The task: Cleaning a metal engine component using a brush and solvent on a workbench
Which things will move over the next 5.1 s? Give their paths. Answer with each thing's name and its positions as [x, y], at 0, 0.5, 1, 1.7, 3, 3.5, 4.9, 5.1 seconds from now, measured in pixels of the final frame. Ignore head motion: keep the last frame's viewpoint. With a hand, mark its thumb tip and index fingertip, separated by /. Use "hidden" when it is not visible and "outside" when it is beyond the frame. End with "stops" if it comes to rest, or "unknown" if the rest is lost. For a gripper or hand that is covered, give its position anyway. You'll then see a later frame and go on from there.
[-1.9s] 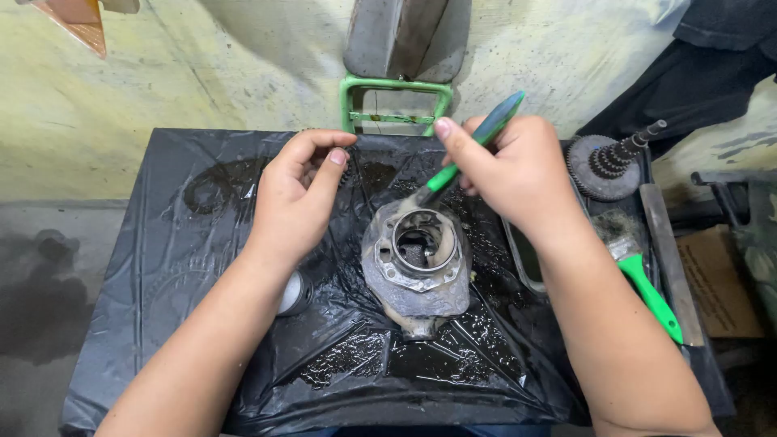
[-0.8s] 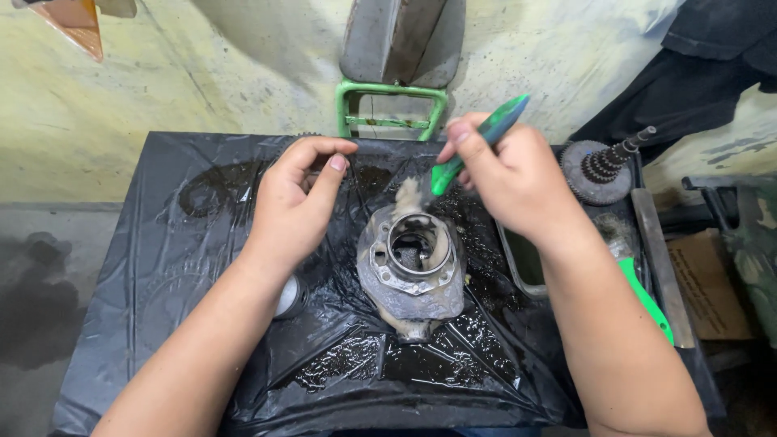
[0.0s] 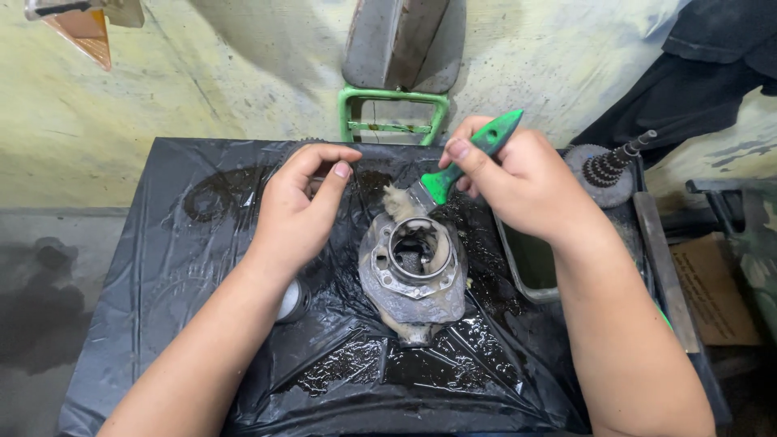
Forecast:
green-handled paintbrush: [455, 168] [465, 158] [470, 145] [469, 161] [462, 162] [464, 155] [459, 166] [449, 169]
right hand: [453, 144]/[449, 166] [475, 116]/[459, 149] [457, 146]/[477, 142] [466, 103]/[457, 127] [469, 119]/[452, 152] [472, 112]/[457, 143] [463, 118]/[448, 154] [456, 129]/[439, 163]

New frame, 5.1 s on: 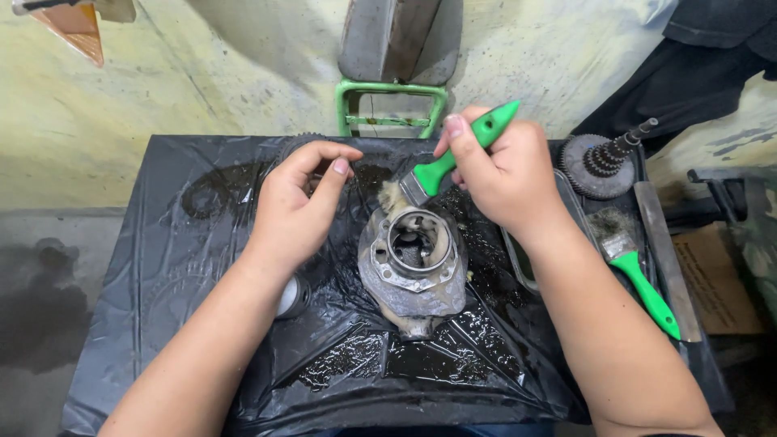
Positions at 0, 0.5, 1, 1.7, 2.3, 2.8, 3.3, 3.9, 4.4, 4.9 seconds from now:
green-handled paintbrush: [448, 160] [458, 156] [453, 153] [477, 154] [489, 150] [512, 147] [445, 197] [441, 191] [502, 148] [450, 161]
left hand: [340, 160]/[357, 151] [342, 161]/[359, 154] [342, 161]/[360, 153] [343, 164]/[361, 157] [345, 166]/[362, 161] [350, 169]/[364, 166] stops
right hand: [454, 119]/[437, 154] [462, 108]/[451, 144] [467, 108]/[447, 142] [482, 104]/[467, 140] [496, 93]/[478, 134] [505, 100]/[498, 135] [417, 160]/[449, 194] [416, 167]/[437, 186] [500, 93]/[501, 145] [446, 132]/[447, 155]

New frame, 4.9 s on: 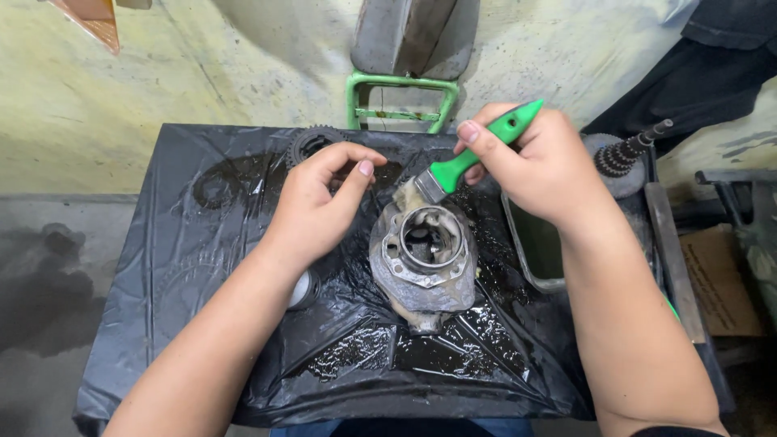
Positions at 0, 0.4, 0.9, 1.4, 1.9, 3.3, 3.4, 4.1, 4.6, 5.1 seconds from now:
green-handled paintbrush: [466, 159] [508, 151] [501, 164] [491, 155] [529, 146] [458, 195] [471, 187] [527, 159] [497, 191] [457, 206]
left hand: [369, 166]/[382, 165] [370, 167]/[383, 166] [370, 171]/[383, 168] [364, 167]/[383, 167] [371, 172]/[386, 170] [372, 171]/[390, 170] [372, 172]/[390, 171] [377, 177]/[390, 176] stops
right hand: [463, 130]/[462, 153] [504, 103]/[501, 142] [480, 122]/[493, 163] [485, 125]/[490, 151] [525, 94]/[522, 134] [430, 170]/[453, 197] [445, 154]/[478, 193] [542, 101]/[513, 146] [484, 158]/[480, 177] [433, 205]/[448, 210]

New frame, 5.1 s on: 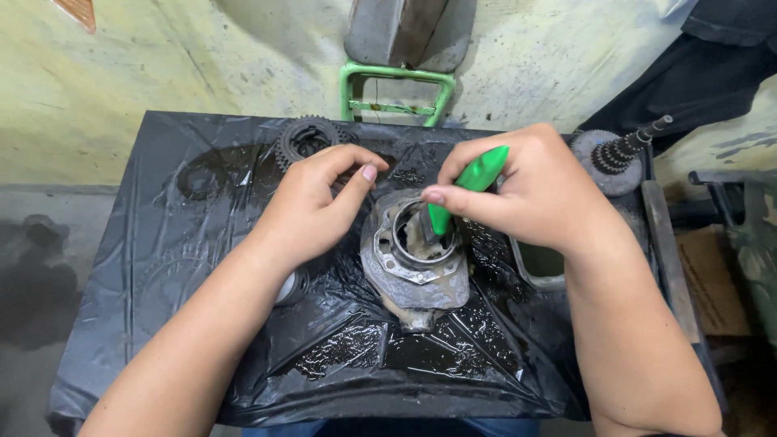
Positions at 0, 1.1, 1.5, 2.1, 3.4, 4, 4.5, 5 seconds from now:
green-handled paintbrush: [453, 199] [444, 189] [456, 197] [464, 148] [476, 153] [472, 143] [460, 156] [450, 157]
left hand: [371, 172]/[385, 170] [373, 172]/[386, 169] [375, 172]/[386, 170] [374, 174]/[385, 176] [366, 159]/[329, 205] [330, 139]/[353, 160] [343, 155]/[357, 142] [329, 139]/[318, 107]
right hand: [428, 198]/[443, 203] [412, 160]/[451, 196] [428, 186]/[446, 196] [458, 135]/[460, 137] [479, 116]/[469, 146] [484, 103]/[466, 134] [466, 116]/[453, 148] [454, 118]/[439, 148]

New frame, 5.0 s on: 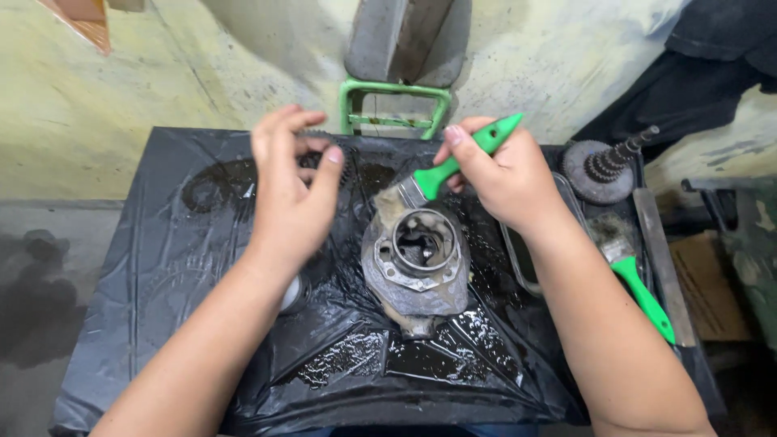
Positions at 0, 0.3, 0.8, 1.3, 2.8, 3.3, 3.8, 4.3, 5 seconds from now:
green-handled paintbrush: [448, 168] [423, 168] [408, 177] [390, 216] [454, 165] [415, 203] [445, 269] [493, 182] [492, 212]
left hand: [331, 152]/[320, 122] [326, 151]/[315, 120] [332, 148]/[340, 153] [330, 146]/[339, 154] [333, 145]/[347, 148] [349, 158]/[366, 162] [362, 191]/[386, 172] [374, 187]/[384, 180] [368, 189]/[384, 188]
right hand: [450, 130]/[436, 159] [416, 137]/[415, 166] [367, 154]/[426, 180] [356, 190]/[409, 218] [427, 126]/[477, 176] [393, 177]/[412, 207] [409, 263]/[454, 276] [472, 161]/[488, 192] [459, 205]/[487, 231]

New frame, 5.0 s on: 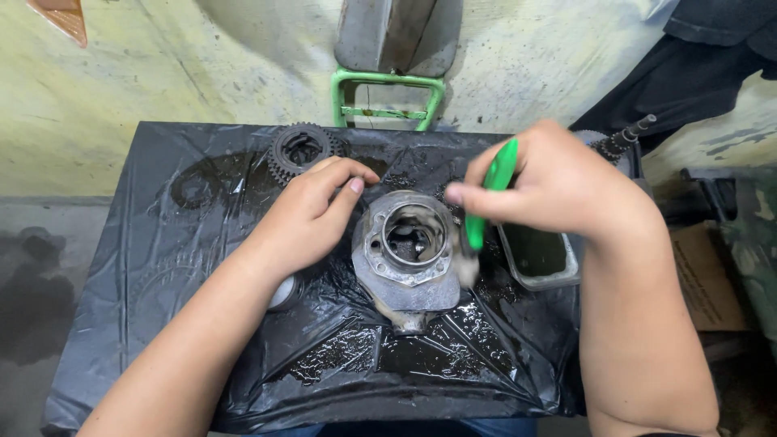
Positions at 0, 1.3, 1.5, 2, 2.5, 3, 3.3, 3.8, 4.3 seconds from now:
green-handled paintbrush: [483, 206] [469, 161] [462, 159] [396, 205] [380, 218] [409, 251] [461, 241] [448, 163] [393, 204]
left hand: [358, 183]/[375, 182] [356, 182]/[370, 173] [343, 172]/[360, 164] [340, 167]/[342, 135] [345, 171]/[350, 139] [346, 173]/[350, 143] [346, 174]/[351, 143] [348, 172]/[353, 143] [346, 163]/[352, 143]
right hand: [450, 199]/[478, 226] [441, 135]/[466, 177] [447, 128]/[454, 161] [371, 177]/[392, 197] [344, 215]/[372, 221] [369, 243]/[408, 271] [419, 231]/[472, 260] [435, 140]/[446, 166] [375, 184]/[378, 203]

